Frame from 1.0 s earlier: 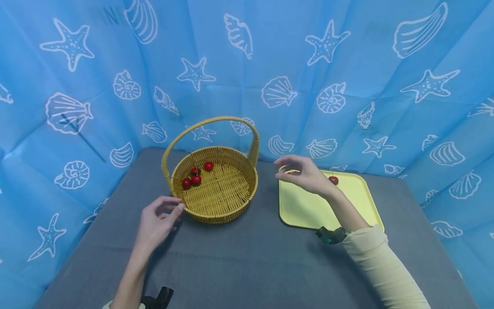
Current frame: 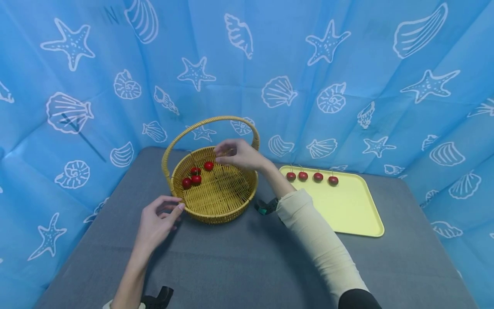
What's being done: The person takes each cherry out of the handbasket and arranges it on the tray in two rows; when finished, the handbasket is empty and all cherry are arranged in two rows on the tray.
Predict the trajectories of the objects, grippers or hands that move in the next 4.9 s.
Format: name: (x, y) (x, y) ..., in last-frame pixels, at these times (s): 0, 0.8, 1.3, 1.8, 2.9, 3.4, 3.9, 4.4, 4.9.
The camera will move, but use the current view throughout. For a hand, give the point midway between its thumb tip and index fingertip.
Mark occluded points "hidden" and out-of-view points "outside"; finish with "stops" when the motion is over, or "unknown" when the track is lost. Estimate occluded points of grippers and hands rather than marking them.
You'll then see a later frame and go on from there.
red cherry: (208, 166) (208, 166) (207, 169) (213, 177) (246, 173) (283, 180) (293, 192) stops
right hand: (220, 157) (213, 161) (210, 170) (216, 178) (249, 174) (286, 183) (296, 194) stops

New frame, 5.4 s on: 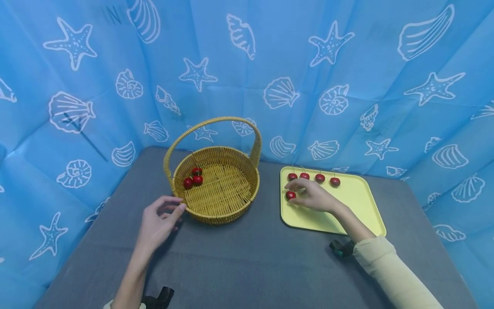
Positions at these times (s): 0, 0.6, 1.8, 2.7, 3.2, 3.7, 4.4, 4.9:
red cherry: (198, 180) (198, 180) (198, 180) (198, 180) (198, 180) (198, 180) (199, 184) (206, 173)
right hand: (293, 196) (293, 197) (269, 178) (219, 168) (203, 167) (203, 174) (203, 185) (208, 178)

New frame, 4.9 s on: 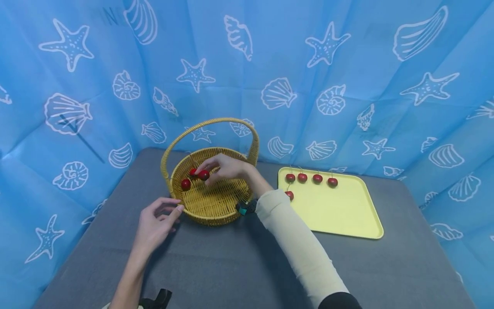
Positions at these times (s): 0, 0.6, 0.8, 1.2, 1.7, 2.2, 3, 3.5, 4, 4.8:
red cherry: (204, 174) (233, 171) (253, 176) (287, 182) (308, 193) (305, 197) stops
right hand: (206, 179) (235, 175) (255, 180) (289, 185) (309, 196) (307, 200) (312, 194) (294, 186) (273, 179) (225, 169)

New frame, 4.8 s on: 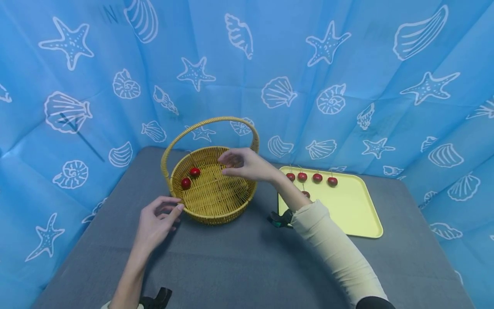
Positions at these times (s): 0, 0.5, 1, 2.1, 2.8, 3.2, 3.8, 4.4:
red cherry: (194, 173) (194, 173) (194, 173) (195, 172) (201, 161) (211, 162) (253, 175) (303, 184)
right hand: (225, 168) (209, 160) (205, 161) (199, 173) (203, 162) (212, 164) (255, 178) (305, 187)

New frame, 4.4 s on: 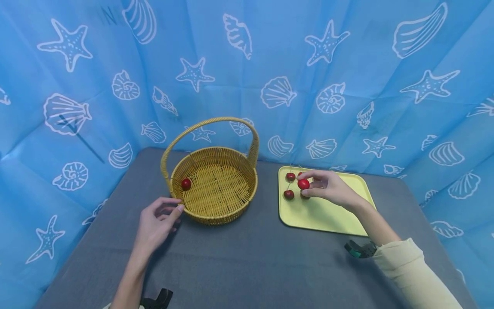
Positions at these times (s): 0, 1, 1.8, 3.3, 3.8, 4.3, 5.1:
red cherry: (303, 184) (320, 196) stops
right hand: (305, 186) (321, 198) (321, 188) (243, 174) (220, 169) (202, 171) (195, 177)

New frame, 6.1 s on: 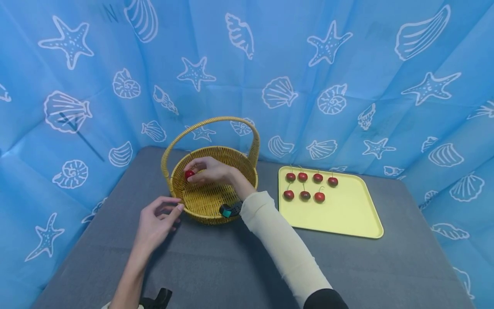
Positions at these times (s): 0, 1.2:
red cherry: (190, 175) (245, 179)
right hand: (191, 176) (247, 183)

